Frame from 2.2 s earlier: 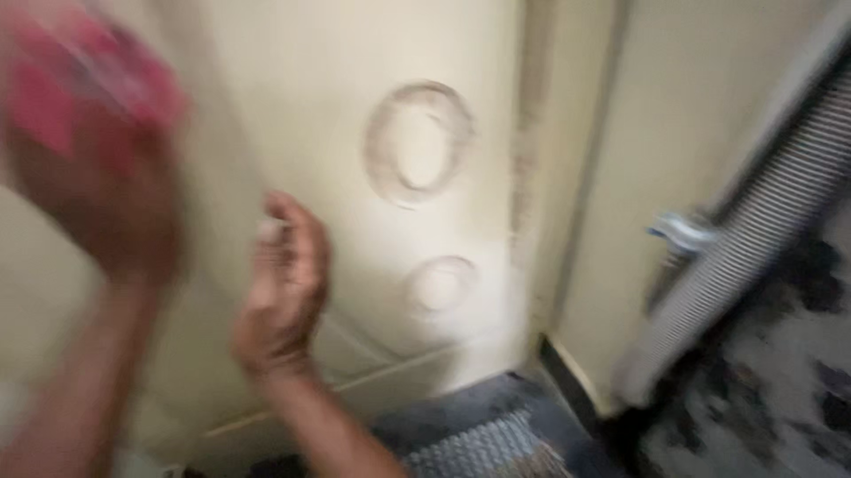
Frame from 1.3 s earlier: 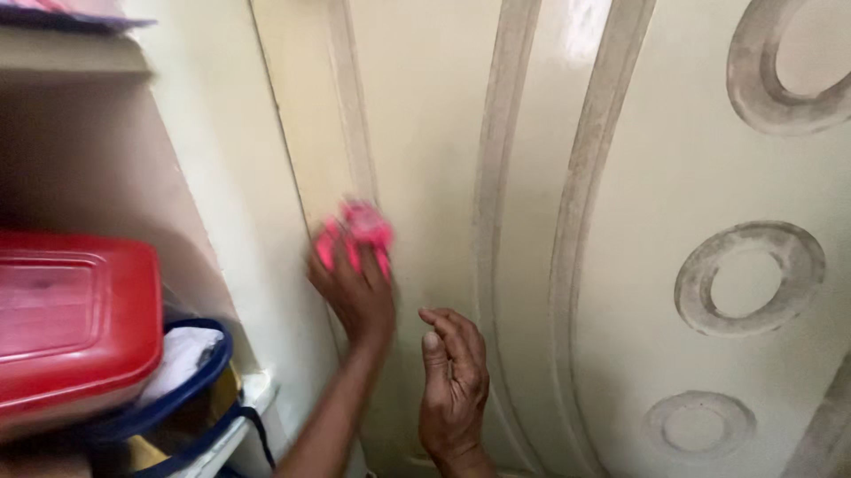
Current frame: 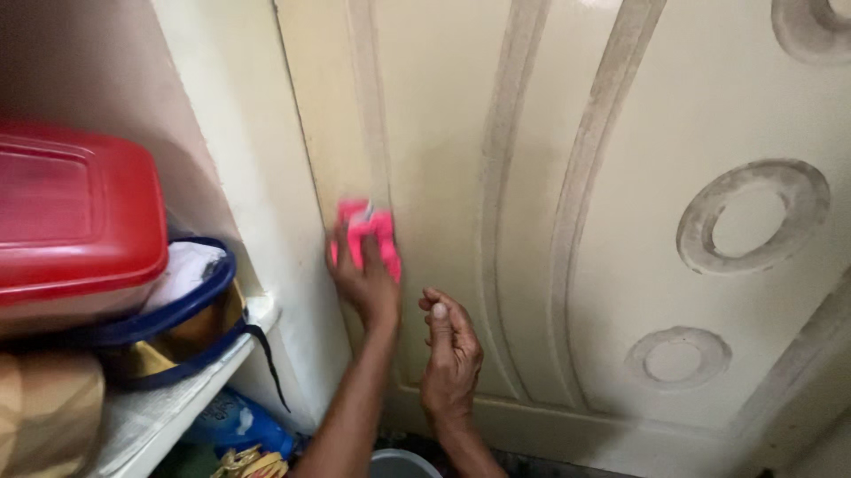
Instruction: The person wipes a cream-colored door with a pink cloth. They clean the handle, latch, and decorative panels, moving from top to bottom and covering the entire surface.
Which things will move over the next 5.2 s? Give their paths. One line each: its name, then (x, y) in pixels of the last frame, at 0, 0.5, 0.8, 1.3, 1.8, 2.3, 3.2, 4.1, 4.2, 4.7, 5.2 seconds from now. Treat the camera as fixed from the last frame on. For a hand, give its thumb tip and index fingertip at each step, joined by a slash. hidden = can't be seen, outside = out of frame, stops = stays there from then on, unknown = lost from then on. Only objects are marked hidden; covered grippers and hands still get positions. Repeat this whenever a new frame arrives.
pink cloth: (367, 236) (378, 332) (376, 279) (391, 315) (412, 355) (427, 364) (509, 316) (608, 382) (607, 327) (747, 367) (661, 407)
left hand: (368, 236)/(344, 223) (373, 312)/(370, 299) (371, 279)/(371, 279) (384, 318)/(390, 318) (404, 354)/(411, 356) (417, 350)/(429, 349) (518, 326)/(497, 298) (585, 332)/(586, 324) (584, 322)/(589, 311) (652, 376)/(657, 362) (617, 370)/(621, 365)
right hand: (444, 309)/(432, 295) (436, 333)/(428, 330) (455, 327)/(441, 319) (433, 341)/(426, 347) (420, 368)/(423, 354) (437, 361)/(442, 355) (522, 342)/(529, 346) (586, 371)/(611, 369) (585, 351)/(621, 347) (697, 361)/(746, 381) (656, 394)/(684, 406)

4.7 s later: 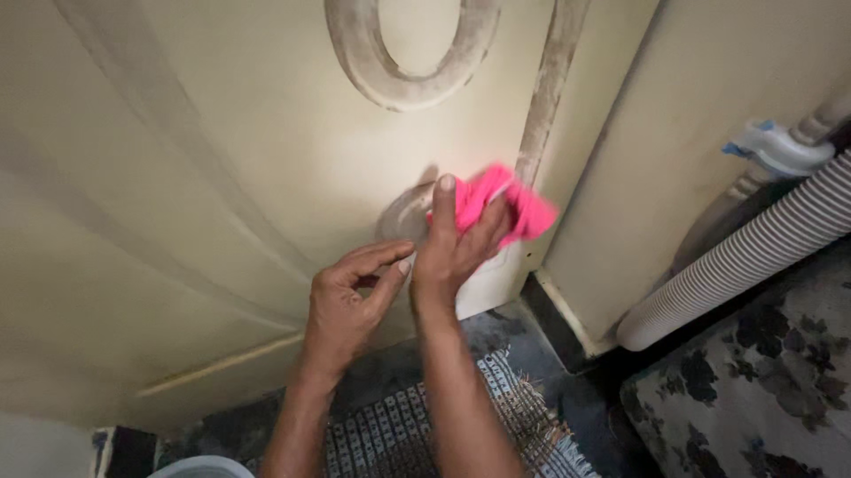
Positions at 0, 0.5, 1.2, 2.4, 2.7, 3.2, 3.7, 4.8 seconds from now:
pink cloth: (495, 206) (433, 280) (430, 305) (145, 390) (58, 336) outside outside (324, 49)
left hand: (397, 268)/(401, 247) (375, 267)/(381, 257) (340, 309)/(348, 304) (20, 376)/(32, 362) outside outside outside/(21, 335) (159, 281)/(178, 269)
right hand: (455, 218)/(497, 219) (425, 270)/(452, 269) (422, 294)/(424, 291) (170, 357)/(134, 354) (117, 319)/(105, 313) (7, 290)/(28, 263) (12, 239)/outside (285, 127)/(300, 79)

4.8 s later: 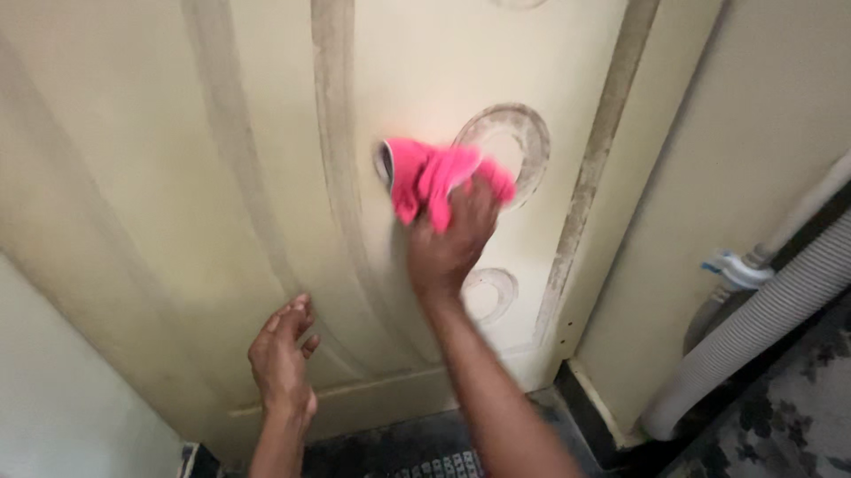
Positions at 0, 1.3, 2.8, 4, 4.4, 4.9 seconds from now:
pink cloth: (439, 179) (315, 313) (129, 296) (211, 350) (136, 408) (67, 377)
left hand: (299, 309)/(307, 304) (263, 328)/(262, 322) (126, 291)/(120, 288) (133, 296)/(165, 326) outside outside
right hand: (406, 219)/(424, 194) (303, 335)/(314, 312) (239, 340)/(231, 334) (213, 335)/(212, 318) (137, 389)/(158, 373) (63, 348)/(62, 317)

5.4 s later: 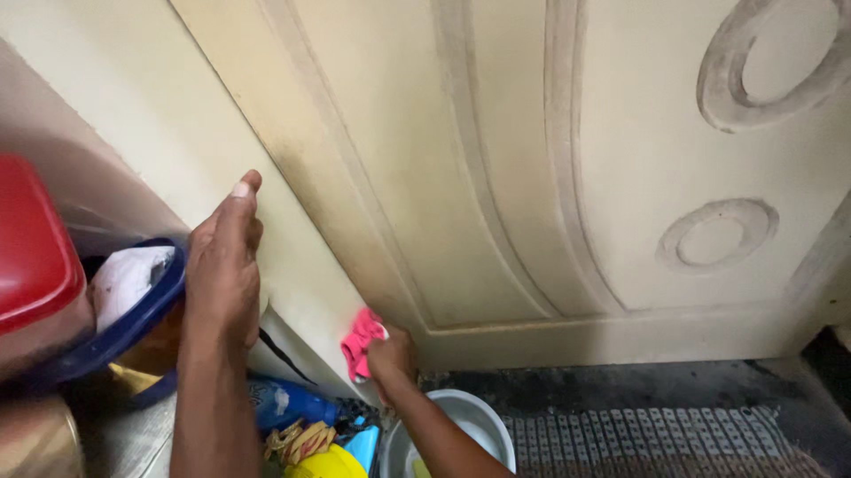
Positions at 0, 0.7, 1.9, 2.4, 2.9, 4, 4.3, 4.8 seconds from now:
pink cloth: (363, 343) (323, 271) (373, 348) (359, 311) (418, 290) (413, 161) (381, 137) (472, 11)
left hand: (241, 188)/(263, 177) (308, 211)/(324, 203) (362, 252)/(372, 258) (333, 231)/(353, 232) (394, 236)/(403, 244) (427, 161)/(373, 154) (397, 143)/(344, 132) (486, 77)/(458, 28)
right hand: (363, 336)/(360, 304) (335, 302)/(333, 277) (380, 331)/(380, 319) (374, 304)/(369, 293) (433, 273)/(424, 266) (476, 170)/(466, 169) (493, 187)/(478, 183) (567, 142)/(542, 140)

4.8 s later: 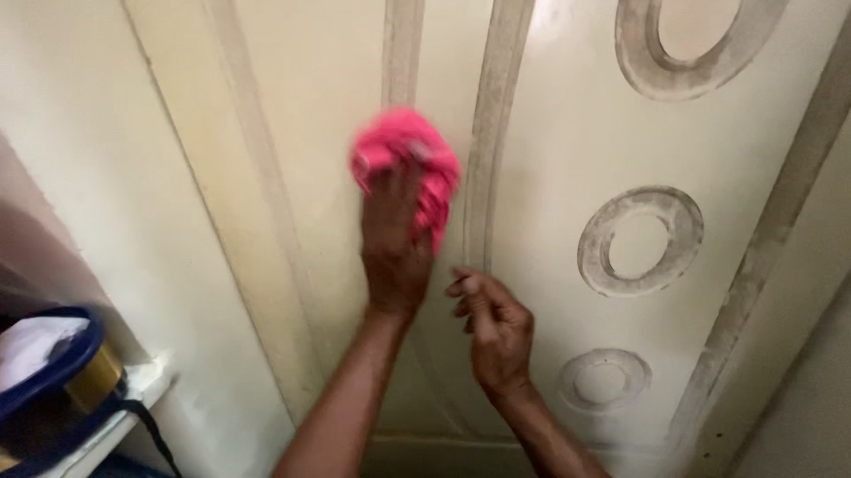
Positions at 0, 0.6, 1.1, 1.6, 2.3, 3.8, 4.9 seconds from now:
pink cloth: (407, 170) (408, 126) (450, 150) (472, 175) (528, 85) (745, 280) (753, 283)
left hand: (412, 217)/(394, 180) (429, 169)/(420, 125) (461, 175)/(451, 129) (472, 168)/(468, 134) (515, 190)/(550, 151) (689, 178)/(670, 179) (604, 222)/(624, 177)
right hand: (466, 283)/(451, 275) (533, 239)/(513, 217) (528, 259)/(520, 232) (541, 257)/(548, 222) (630, 237)/(624, 198) (709, 272)/(763, 272) (677, 289)/(713, 269)

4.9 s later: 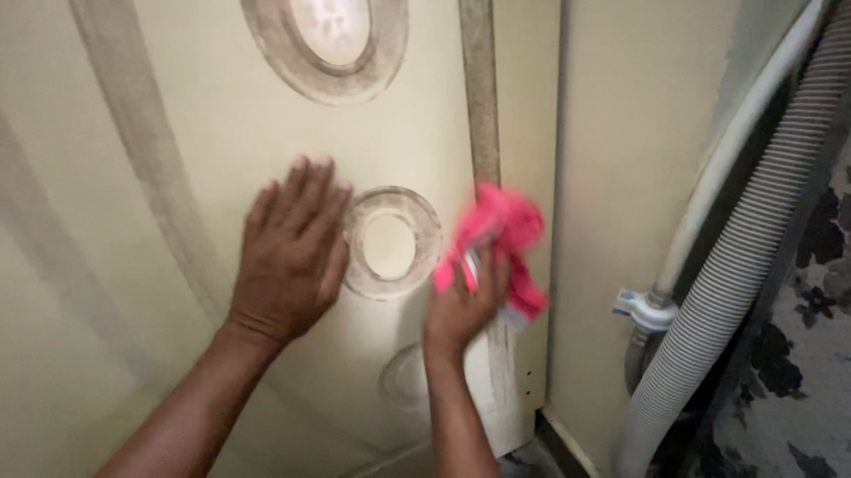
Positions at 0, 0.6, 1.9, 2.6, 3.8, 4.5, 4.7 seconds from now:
pink cloth: (496, 250) (537, 224) (431, 407) (332, 370) (296, 424) (358, 455) (323, 426)
left hand: (337, 241)/(341, 191) (389, 280)/(392, 233) (292, 378)/(307, 358) (230, 415)/(254, 406) (157, 430)/(184, 412) (231, 427)/(245, 422) (258, 422)/(269, 412)
right hand: (446, 272)/(466, 246) (494, 258)/(516, 239) (401, 399)/(432, 385) (311, 428)/(329, 393) (304, 426)/(347, 418) (348, 433)/(359, 429) (325, 424)/(335, 418)

